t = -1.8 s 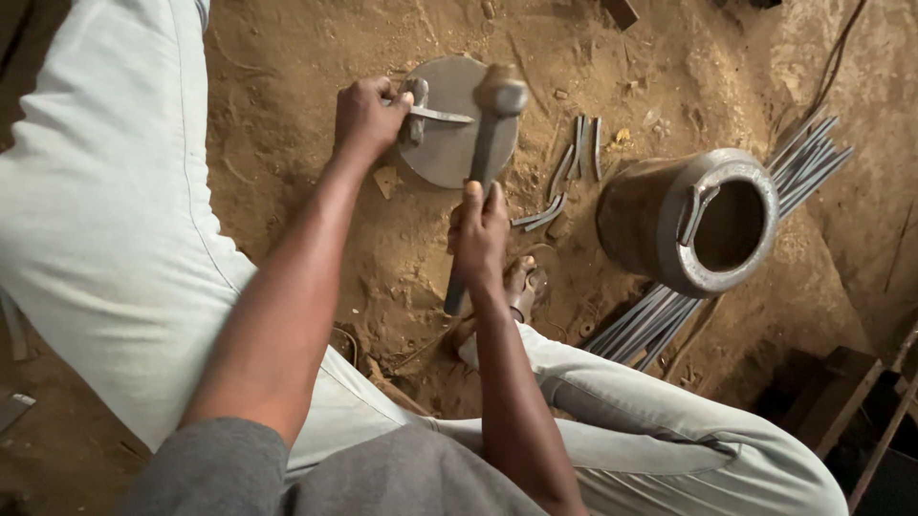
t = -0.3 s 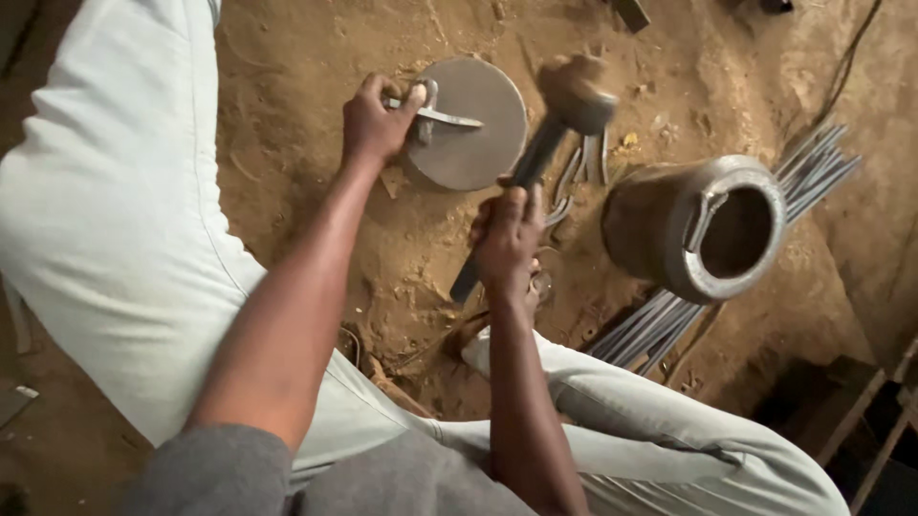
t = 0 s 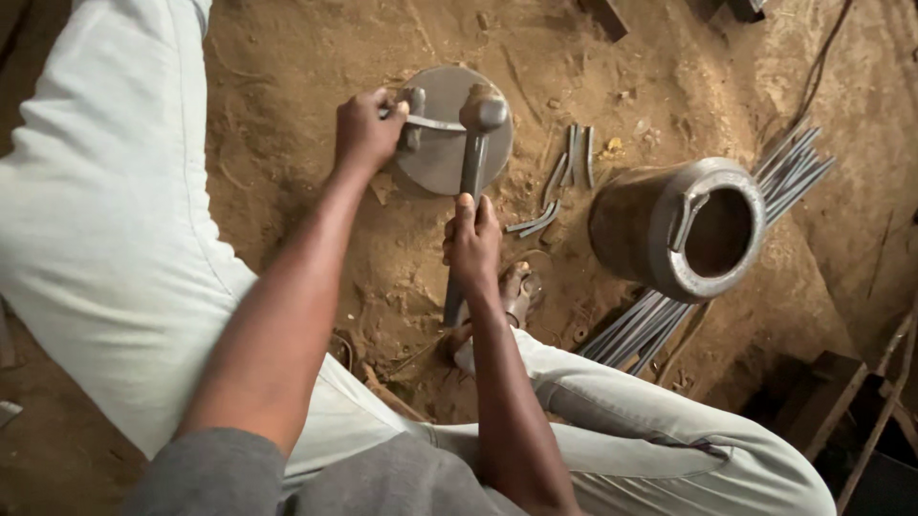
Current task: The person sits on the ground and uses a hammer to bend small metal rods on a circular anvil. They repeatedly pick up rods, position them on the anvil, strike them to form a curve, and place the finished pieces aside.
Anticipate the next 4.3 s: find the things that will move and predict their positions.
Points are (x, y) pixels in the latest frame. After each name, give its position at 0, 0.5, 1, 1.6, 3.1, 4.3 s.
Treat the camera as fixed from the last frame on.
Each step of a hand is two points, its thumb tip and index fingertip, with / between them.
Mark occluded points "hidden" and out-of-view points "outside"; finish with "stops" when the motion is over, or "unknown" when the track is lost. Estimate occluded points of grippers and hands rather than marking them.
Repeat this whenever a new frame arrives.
metal-handled hammer: (472, 172) (694, 147) (557, 159) (478, 170) (631, 191) (705, 178)
right hand: (465, 194)/(459, 209) (586, 191)/(576, 178) (543, 177)/(521, 176) (473, 195)/(463, 199) (572, 211)/(552, 201) (628, 209)/(589, 195)

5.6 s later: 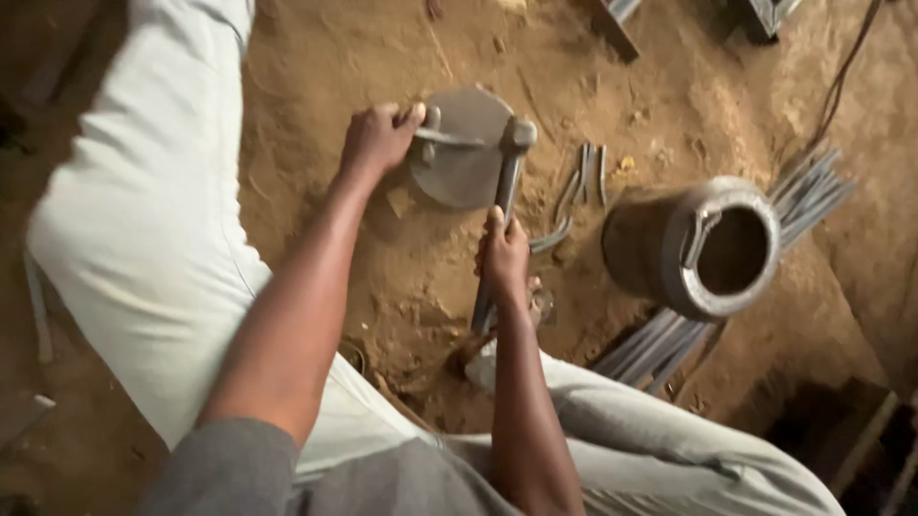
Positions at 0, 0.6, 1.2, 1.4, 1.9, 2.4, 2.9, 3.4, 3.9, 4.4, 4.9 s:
metal-handled hammer: (506, 193) (498, 193) (501, 186) (498, 185) (481, 214) (478, 228) (484, 227) (487, 219) (492, 218) (491, 217) (502, 206)
short curved metal rod: (445, 138) (449, 130) (438, 129) (434, 128) (432, 152) (430, 174) (441, 176) (440, 173) (438, 162) (428, 153) (443, 145)
left hand: (425, 104)/(408, 116) (424, 107)/(411, 104) (420, 122)/(406, 128) (424, 124)/(395, 109) (412, 142)/(402, 132) (425, 146)/(416, 145) (426, 133)/(416, 146) (429, 127)/(420, 136) (411, 133)/(398, 141) (409, 131)/(390, 146) (420, 121)/(407, 127)
right hand: (497, 205)/(491, 227) (489, 198)/(477, 213) (492, 200)/(480, 209) (489, 203)/(476, 212) (480, 223)/(467, 245) (473, 208)/(464, 213) (480, 213)/(467, 220) (483, 219)/(466, 226) (487, 224)/(472, 228) (484, 221)/(474, 228) (496, 213)/(484, 215)

